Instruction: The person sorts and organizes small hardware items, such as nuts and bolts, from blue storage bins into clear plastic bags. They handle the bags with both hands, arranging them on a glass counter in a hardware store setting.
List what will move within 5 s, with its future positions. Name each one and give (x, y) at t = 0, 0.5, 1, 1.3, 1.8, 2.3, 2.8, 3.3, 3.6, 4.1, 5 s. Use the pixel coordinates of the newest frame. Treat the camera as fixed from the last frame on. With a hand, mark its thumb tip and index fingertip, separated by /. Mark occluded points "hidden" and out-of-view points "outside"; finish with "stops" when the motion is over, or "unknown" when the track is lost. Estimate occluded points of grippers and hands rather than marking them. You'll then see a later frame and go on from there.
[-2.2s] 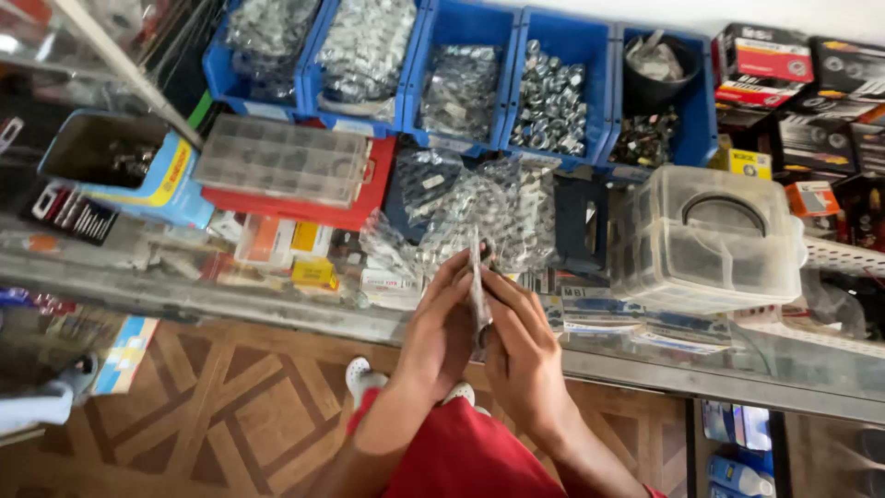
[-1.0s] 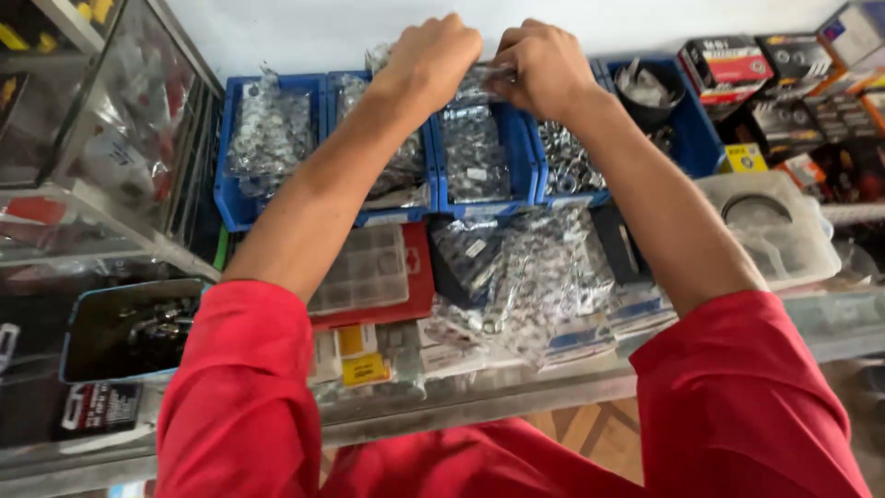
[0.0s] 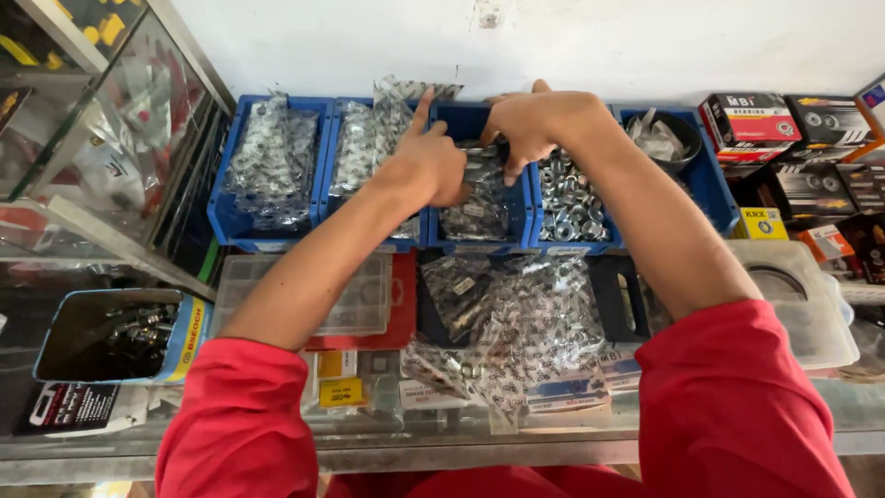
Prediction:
small clear printed bag of hardware: (481, 156) (475, 149) (468, 145) (468, 142) (475, 141) stops
small clear printed bag of hardware: (458, 290) (458, 290) (458, 290) (458, 290) (458, 290) (458, 290) (458, 290) (446, 293) (420, 303) (432, 366) (440, 390)
dark wiping cloth: hidden hidden hidden hidden hidden (546, 92) hidden hidden hidden (538, 313) (476, 368)
left hand: (461, 190)/(428, 180) (472, 187)/(438, 185) (453, 204)/(439, 189) (455, 204)/(438, 183) (464, 187)/(440, 181) (452, 188)/(436, 191) (462, 183)/(449, 185) (369, 327)/(386, 288) (337, 339)/(377, 333) (400, 369)/(423, 307) (444, 440)/(448, 341)
right hand: (513, 191)/(490, 149) (498, 142)/(502, 127) (492, 126)/(507, 128) (497, 113)/(506, 123) (503, 113)/(501, 104) (531, 112)/(531, 93) (482, 322)/(485, 294) (461, 307)/(468, 308) (446, 332)/(442, 328) (491, 301)/(502, 257) (472, 432)/(456, 383)

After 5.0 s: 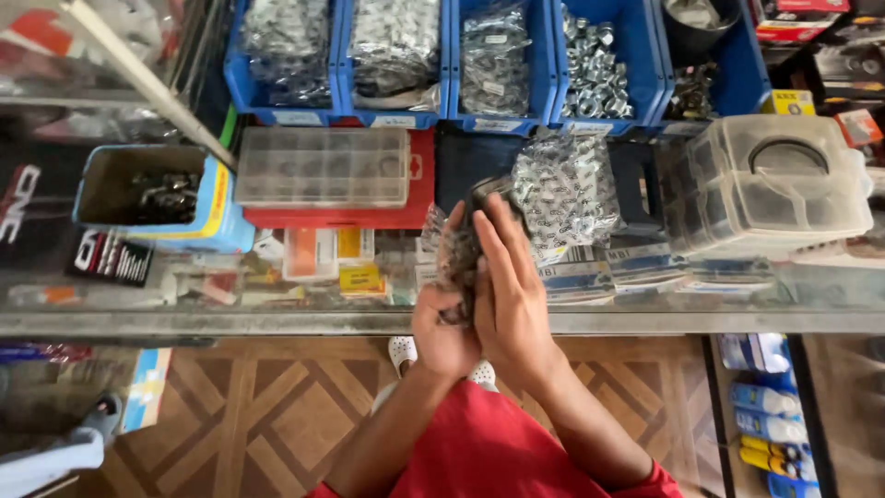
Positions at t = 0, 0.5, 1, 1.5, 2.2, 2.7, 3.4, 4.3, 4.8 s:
small clear printed bag of hardware: (454, 252) (474, 257) (475, 282) (496, 290) (468, 231) (434, 219) (375, 225) (442, 220) (540, 25)
dark wiping cloth: (495, 201) (487, 258) (476, 277) (542, 277) (451, 228) (418, 238) (361, 217) (503, 219) (645, 22)
left hand: (457, 293)/(463, 211) (464, 375)/(464, 278) (473, 340)/(505, 298) (494, 315)/(476, 242) (428, 254)/(438, 231) (375, 229)/(395, 193) (378, 247)/(370, 205) (426, 218)/(427, 188) outside
right hand: (487, 265)/(474, 215) (485, 326)/(449, 289) (509, 313)/(472, 276) (561, 279)/(531, 244) (452, 314)/(441, 260) (408, 326)/(419, 255) (356, 252)/(377, 171) (492, 235)/(484, 181) (605, 103)/outside

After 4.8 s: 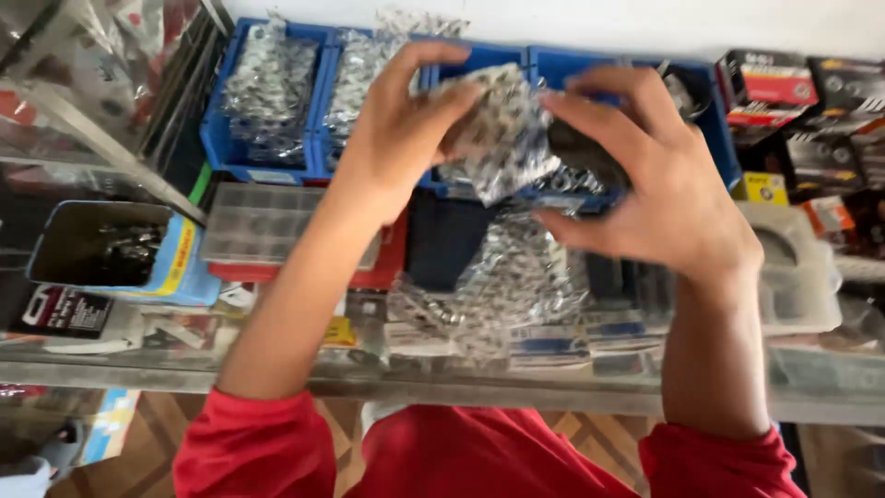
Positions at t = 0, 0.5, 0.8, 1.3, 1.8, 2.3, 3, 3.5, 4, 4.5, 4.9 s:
small clear printed bag of hardware: (495, 131) (507, 31) (480, 28) (488, 47) (483, 57) (487, 75) (494, 87) (491, 89) (497, 71) (486, 89) (486, 89)
dark wiping cloth: (584, 149) (563, 53) (546, 23) (534, 30) hidden hidden hidden hidden hidden (551, 170) (551, 234)
left hand: (475, 99)/(467, 60) outside outside/(483, 68) (475, 71)/(468, 57) (458, 46)/(463, 45) (475, 71)/(482, 58) (472, 71)/(471, 90) (472, 75)/(472, 88) (479, 40)/(474, 50) (493, 58)/(482, 66) (488, 187)/(490, 154)
right hand: (551, 213)/(548, 101) (545, 63)/outside (526, 30)/(529, 44) (512, 41)/(514, 33) (522, 48)/(510, 36) (509, 55)/(510, 44) (517, 90)/(533, 83) (512, 101)/(527, 86) (523, 59)/(535, 36) (536, 189)/(534, 176) (525, 250)/(541, 235)

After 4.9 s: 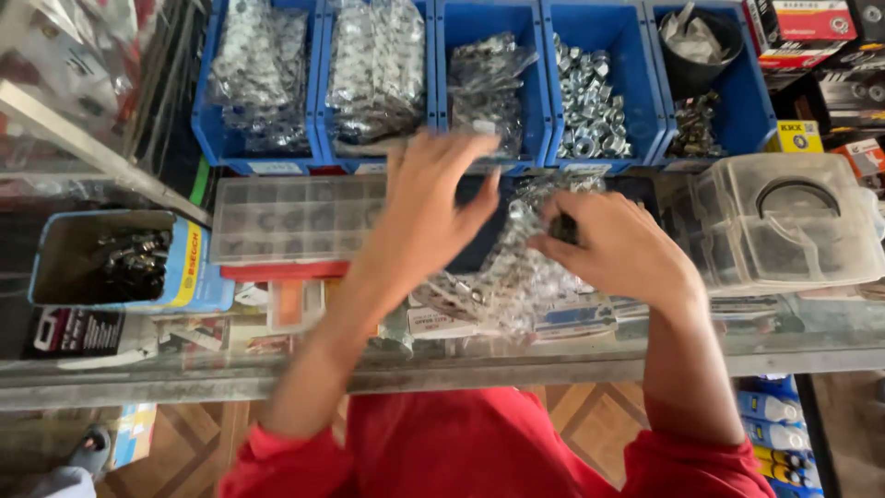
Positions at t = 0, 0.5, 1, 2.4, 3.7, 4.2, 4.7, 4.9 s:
small clear printed bag of nuts: (456, 297) (456, 297) (456, 297) (428, 239) (440, 257) (400, 288) (425, 280) (409, 274)
large clear printed bag of nuts: (528, 263) (525, 240) (551, 237) stops
dark wiping cloth: (563, 227) (591, 179) (615, 169) (413, 249) (490, 287) (421, 286) (439, 264) (410, 290)
left hand: (496, 183)/(497, 147) (498, 247)/(501, 219) (459, 278)/(434, 242) (406, 267)/(434, 234) (469, 271)/(435, 215) (360, 317)/(409, 220) (395, 297)/(438, 237) (356, 282)/(409, 204)
right hand: (536, 246)/(552, 227) (555, 202)/(560, 191) (578, 186)/(576, 177) (434, 289)/(412, 266) (456, 293)/(463, 256) (445, 319)/(423, 281) (460, 291)/(434, 262) (440, 328)/(404, 314)

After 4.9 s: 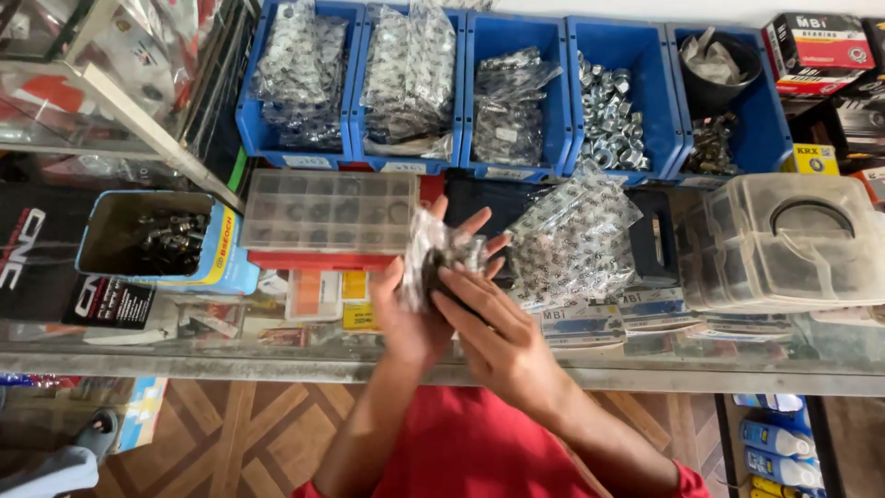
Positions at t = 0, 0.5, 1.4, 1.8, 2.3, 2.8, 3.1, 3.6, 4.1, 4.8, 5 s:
small clear printed bag of nuts: (437, 259) (491, 234) (509, 112) (513, 116) (508, 111) (507, 130) stops
large clear printed bag of nuts: (571, 238) (571, 238) (571, 238) (571, 238) (571, 238) (565, 238) (567, 241) (516, 228) (480, 258) (437, 258) (457, 286)
dark wiping cloth: (437, 274) (521, 310) (632, 81) (655, 93) (611, 188) (632, 207) (627, 193) (567, 173) (495, 236) (450, 285) (472, 240)
left hand: (388, 262)/(439, 195) (497, 240)/(460, 198) (505, 132)/(516, 128) (508, 146)/(507, 150) (523, 169)/(527, 113) (525, 172)/(542, 141) (550, 258)/(556, 210) (489, 244)/(502, 224) (450, 285)/(450, 248) (398, 277)/(403, 248) (434, 289)/(433, 252)
right hand: (463, 312)/(431, 295) (486, 318)/(510, 283) (596, 75)/(594, 96) (620, 85)/(605, 95) (591, 189)/(614, 169) (608, 211)/(601, 193) (594, 191)/(577, 197) (568, 194)/(567, 146) (496, 268)/(490, 233) (467, 325)/(439, 291) (492, 260)/(472, 222)

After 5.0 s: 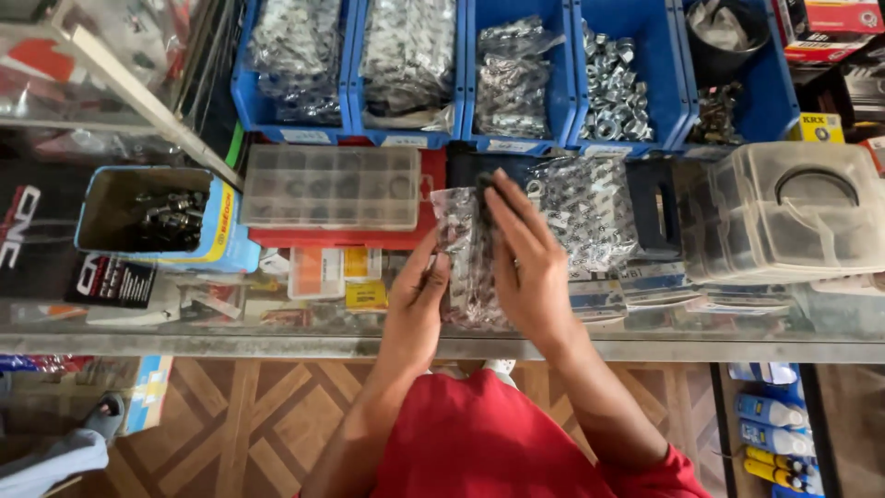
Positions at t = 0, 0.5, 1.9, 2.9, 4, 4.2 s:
large clear printed bag of nuts: (467, 256) (483, 265) (513, 242) (471, 193) (444, 232) (479, 222)
dark wiping cloth: (484, 208) (501, 231) (557, 242) hidden (523, 283) (542, 275)
left hand: (445, 258)/(443, 223) (461, 266)/(455, 230) (475, 246)/(452, 214) (404, 226)/(459, 186) (401, 228)/(425, 221) (447, 209)/(433, 205)
right hand: (504, 229)/(484, 188) (520, 263)/(502, 217) (577, 277)/(553, 236) (432, 301)/(432, 202) (522, 279)/(507, 244) (500, 276)/(518, 226)

